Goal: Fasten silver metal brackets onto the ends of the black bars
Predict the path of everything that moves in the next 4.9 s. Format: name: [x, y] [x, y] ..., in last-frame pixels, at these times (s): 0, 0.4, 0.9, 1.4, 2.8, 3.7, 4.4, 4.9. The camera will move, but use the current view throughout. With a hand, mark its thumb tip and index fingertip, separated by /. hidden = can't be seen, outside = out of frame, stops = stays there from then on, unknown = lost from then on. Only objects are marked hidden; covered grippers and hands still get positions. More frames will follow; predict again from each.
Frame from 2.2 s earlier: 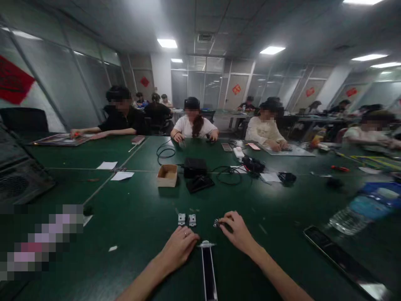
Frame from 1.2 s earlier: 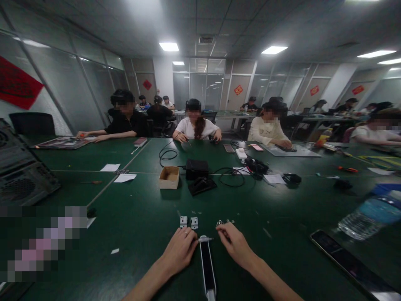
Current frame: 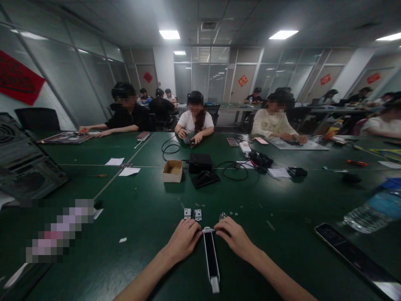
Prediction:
right hand: [218, 231]/[214, 230] [216, 232]/[210, 231] [215, 234]/[212, 232] [234, 221]/[229, 217] [220, 233]/[219, 236] stops

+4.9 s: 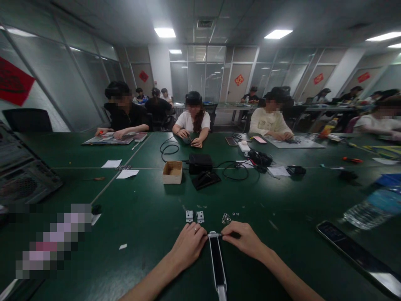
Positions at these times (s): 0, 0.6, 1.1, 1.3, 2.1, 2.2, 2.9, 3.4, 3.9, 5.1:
right hand: [223, 237]/[222, 237] [223, 238]/[221, 234] [220, 239]/[217, 235] [222, 238]/[218, 234] [233, 222]/[227, 218] [233, 221]/[228, 219] [226, 235]/[224, 236] [226, 237]/[223, 236] [227, 238]/[220, 234] [223, 237]/[214, 231]

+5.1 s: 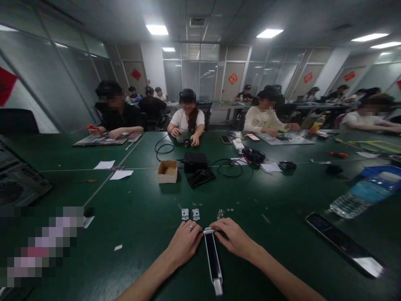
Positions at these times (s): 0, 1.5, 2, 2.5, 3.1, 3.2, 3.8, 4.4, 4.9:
black smartphone: [343, 245] [339, 242] [319, 219] [318, 207] [321, 206] stops
right hand: [218, 233]/[209, 227] [349, 244]/[348, 240] [320, 221]/[326, 213] [319, 208]/[328, 199] [270, 210]/[268, 206] [253, 214]/[249, 210] [228, 219]/[225, 220] [221, 231]/[218, 231] [221, 234]/[220, 233]

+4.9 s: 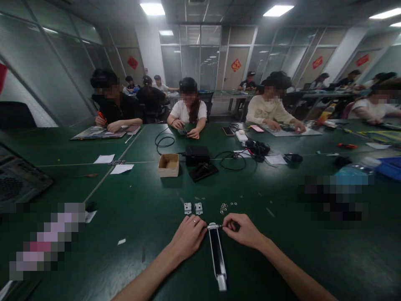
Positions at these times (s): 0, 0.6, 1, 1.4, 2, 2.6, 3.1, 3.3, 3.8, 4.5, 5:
right hand: [225, 228]/[224, 228] [225, 228]/[223, 226] [223, 228]/[220, 226] [222, 229]/[219, 226] [223, 229]/[220, 226] [221, 229]/[218, 227] [227, 216]/[222, 211] [225, 215]/[220, 212] [226, 222]/[222, 221] [224, 228]/[222, 227] [225, 222]/[223, 220]

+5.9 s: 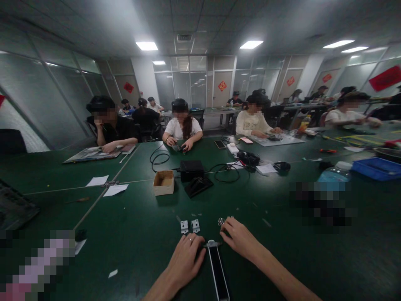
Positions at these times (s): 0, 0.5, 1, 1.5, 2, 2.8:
black bar with silver frame: [217, 271] [217, 273] [219, 282] [218, 280] [218, 276] [218, 273]
left hand: [203, 247]/[206, 244] [201, 248]/[204, 240] [203, 257]/[205, 256] [204, 260]/[206, 255] [202, 254]/[206, 247] [201, 248]/[203, 245]
right hand: [223, 231]/[221, 231] [227, 227]/[224, 230] [210, 258]/[208, 264] [211, 255]/[209, 260] [214, 246]/[211, 247] [224, 243]/[222, 244]

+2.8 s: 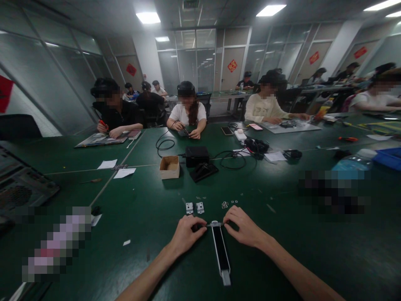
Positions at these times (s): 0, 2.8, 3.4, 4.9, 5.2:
left hand: [205, 228]/[207, 225] [207, 249]/[209, 242] [200, 218]/[201, 219] [204, 224]/[205, 221] [203, 230]/[204, 228]
right hand: [227, 225]/[225, 226] [230, 206]/[227, 206] [227, 210]/[228, 210] [218, 214]/[216, 216] [227, 223]/[227, 225]

